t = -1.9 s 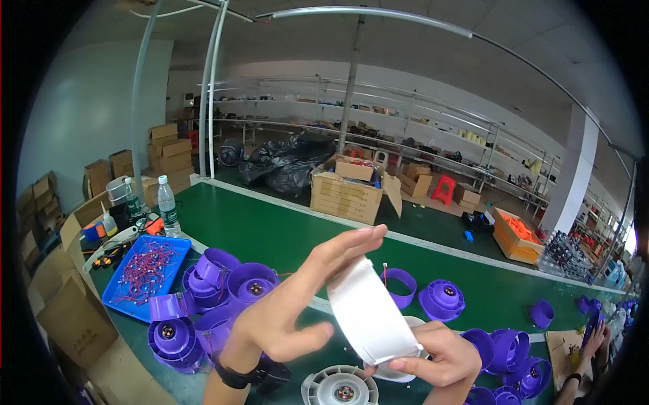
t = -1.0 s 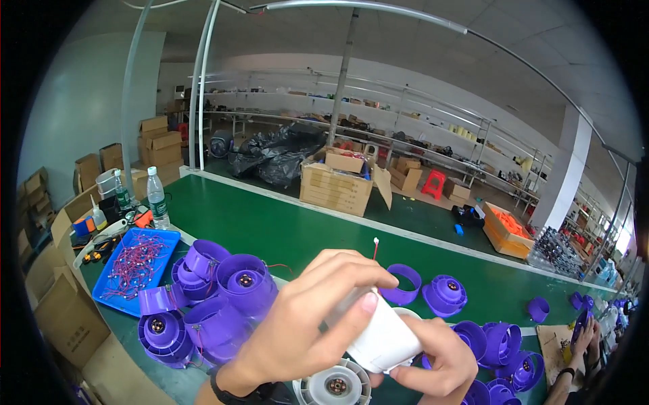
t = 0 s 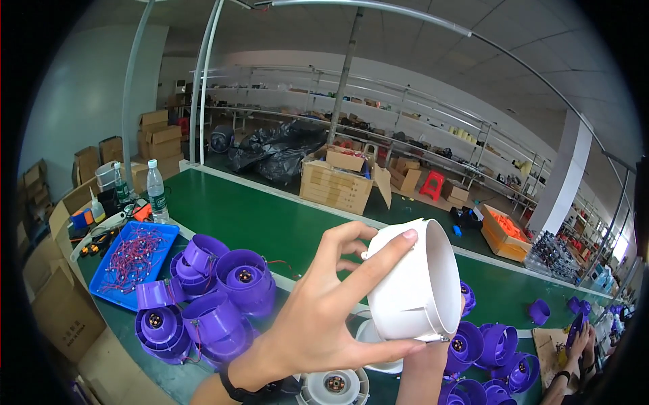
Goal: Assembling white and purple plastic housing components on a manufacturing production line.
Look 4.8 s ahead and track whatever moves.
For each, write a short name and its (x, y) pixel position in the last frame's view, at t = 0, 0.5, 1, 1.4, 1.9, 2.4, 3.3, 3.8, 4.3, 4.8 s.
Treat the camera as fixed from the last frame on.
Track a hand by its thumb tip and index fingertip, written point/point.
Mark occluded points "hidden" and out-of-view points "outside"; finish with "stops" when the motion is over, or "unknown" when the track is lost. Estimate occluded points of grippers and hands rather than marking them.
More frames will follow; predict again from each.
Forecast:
white plastic ring with wire: (414, 281) (417, 278) (410, 277) (406, 275) (347, 251) (329, 256) (360, 263) stops
white motor housing base: (334, 386) (334, 386) (334, 386) (334, 386) (334, 386) (334, 386) (363, 395) (446, 253) (421, 282) (351, 263)
left hand: (409, 347)/(408, 239) (360, 305)/(399, 242) (373, 315)/(390, 233) (372, 320)/(380, 227) (343, 283)/(340, 276) (324, 290)/(319, 268) outside/(357, 375) (425, 268)/(426, 204) (399, 296)/(422, 272) (352, 271)/(349, 241)
right hand: (443, 276)/(428, 252) (446, 276)/(435, 257) (447, 278)/(439, 270) (448, 273)/(442, 267) (463, 257)/(455, 244) (447, 267)/(436, 263) (492, 285)/(479, 280) (539, 292)/(529, 282) (553, 306)/(547, 302) (544, 295)/(537, 289)

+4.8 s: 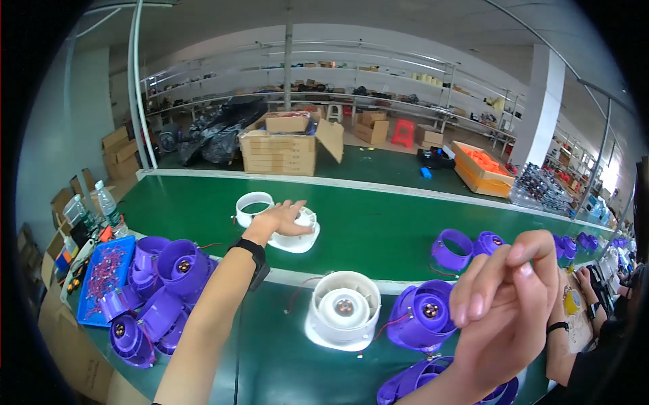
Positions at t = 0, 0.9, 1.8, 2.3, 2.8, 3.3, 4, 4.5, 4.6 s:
white motor housing base: (296, 230) (406, 240) stops
white plastic ring with wire: (345, 304) (352, 303) (307, 236) (259, 204) (252, 201) (288, 200) (284, 206) (213, 177) (212, 180)
left hand: (307, 237)/(300, 205) (335, 331)/(350, 300) (297, 291)/(304, 269) (261, 278)/(262, 262) (287, 281)/(264, 138) (321, 299)/(297, 152) (315, 296)/(310, 166) (248, 254)/(237, 126) (242, 251)/(237, 128)
right hand: (529, 252)/(513, 243) (325, 294)/(307, 273) (361, 223)/(374, 187) (257, 202)/(251, 227) (269, 211)/(244, 223) (301, 239)/(297, 230) (305, 229)/(303, 210) (267, 261)/(267, 230) (265, 266)/(265, 233)

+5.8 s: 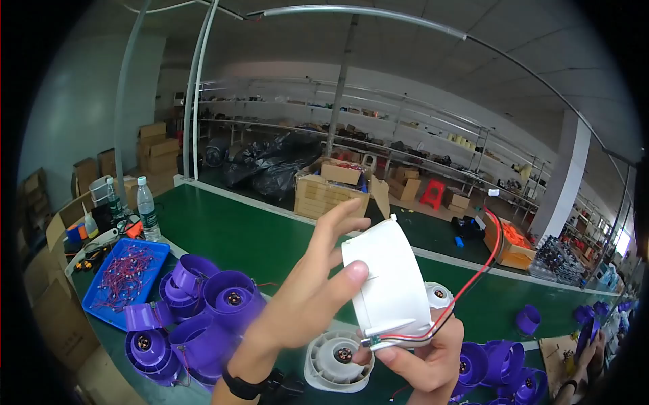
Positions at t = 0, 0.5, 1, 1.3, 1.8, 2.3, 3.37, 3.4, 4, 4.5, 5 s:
white plastic ring with wire: (387, 283) (413, 293) (393, 290) (341, 269) (283, 261) (342, 297) stops
white motor housing base: (339, 361) (339, 361) (339, 361) (339, 361) (340, 355) (362, 293) (394, 308) stops
purple housing with ring and wire: (469, 367) (469, 367) (469, 367) (469, 367) (469, 367) (469, 367) (371, 343) (361, 344) (323, 348) stops
left hand: (367, 260)/(352, 202) (383, 274)/(366, 219) (351, 275)/(351, 249) (330, 266)/(313, 259) (299, 267)/(268, 255) (329, 266)/(326, 255) (346, 363)/(358, 336) (340, 364)/(352, 337) outside/(450, 392) outside outside
right hand: (380, 355)/(368, 325) (399, 343)/(381, 316) (426, 266)/(398, 264) (378, 319)/(380, 305) (358, 335)/(353, 329) (379, 308)/(382, 301) (306, 370)/(303, 361) (304, 375)/(303, 368) outside outside outside

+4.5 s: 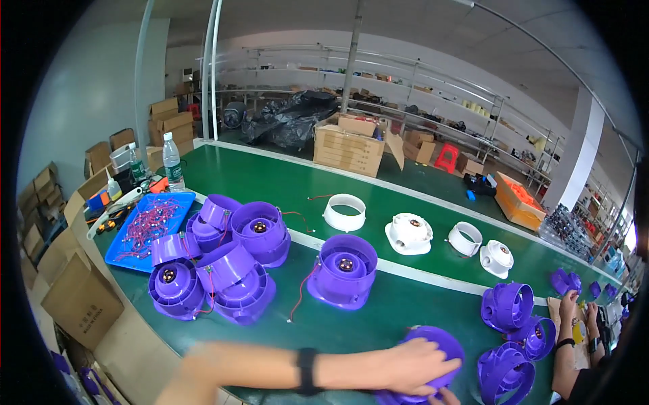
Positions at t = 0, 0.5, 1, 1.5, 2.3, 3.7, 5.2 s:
purple motor housing base: (408, 390) (312, 360) (301, 356) stops
purple plastic ring with wire: (432, 354) (307, 325) stops
purple housing with ring and wire: (505, 375) (505, 375) (509, 367) (446, 357) (394, 306) (383, 320) (383, 320)
purple housing with tilted ring: (507, 306) (507, 306) (507, 306) (507, 306) (507, 306) (425, 267) (416, 282)
purple motor housing base: (532, 337) (532, 337) (532, 337) (532, 337) (532, 337) (532, 337) (512, 349)
purple plastic ring with wire: (540, 339) (540, 339) (540, 339) (540, 339) (540, 339) (540, 339) (518, 347)
left hand: (429, 390)/(452, 362) (307, 367)/(321, 330) outside outside (347, 339)/(379, 299) (350, 337)/(380, 304) (335, 304)/(362, 271)
right hand: outside/(434, 396) outside/(459, 385) (495, 377)/(509, 365) (429, 373)/(442, 355) (372, 325)/(384, 303) (417, 280)/(418, 274) (510, 330)/(518, 324)

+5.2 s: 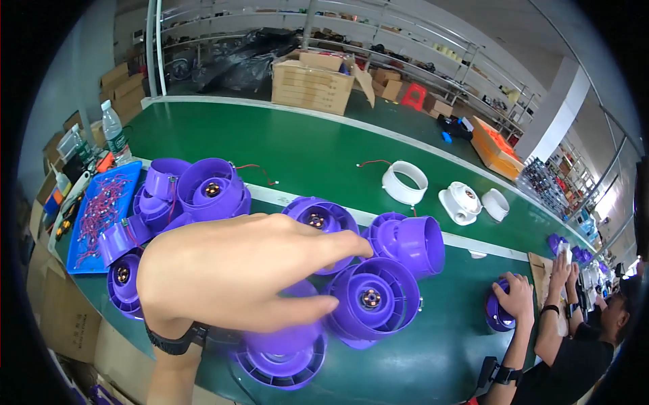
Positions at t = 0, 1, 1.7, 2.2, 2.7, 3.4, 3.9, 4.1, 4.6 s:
purple motor housing base: (502, 309) (515, 295) (470, 290) (464, 292) stops
purple plastic ring with wire: (506, 306) (525, 292) (482, 281) (483, 294) (486, 363) (369, 384) (367, 385) (409, 348) (339, 175)
left hand: (329, 307)/(357, 252) (300, 315)/(344, 253) outside unknown
right hand: (498, 287)/(505, 281) (529, 281)/(529, 275) (489, 273)/(492, 259) unknown

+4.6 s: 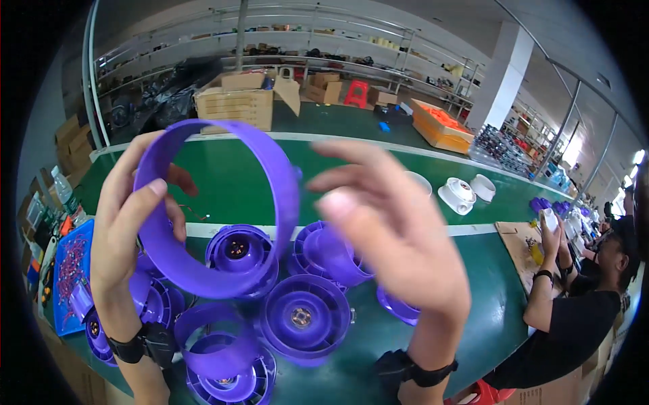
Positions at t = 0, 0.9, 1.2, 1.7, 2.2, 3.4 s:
purple motor housing base: (399, 304) (399, 304) (399, 304) (399, 304) (401, 221) (277, 232)
purple plastic ring with wire: (216, 209) (232, 175) (246, 204) (214, 199) stops
left hand: (161, 181)/(178, 138) (168, 185)/(158, 141) (168, 194)/(166, 163) (169, 191)/(174, 161) (162, 187)/(165, 165) (198, 210)/(199, 184)
right hand: (323, 207)/(324, 156) (310, 159)/(312, 167) (295, 183)/(310, 185) (399, 303)/(410, 244) (401, 228)/(422, 178) (228, 371)/(217, 350)

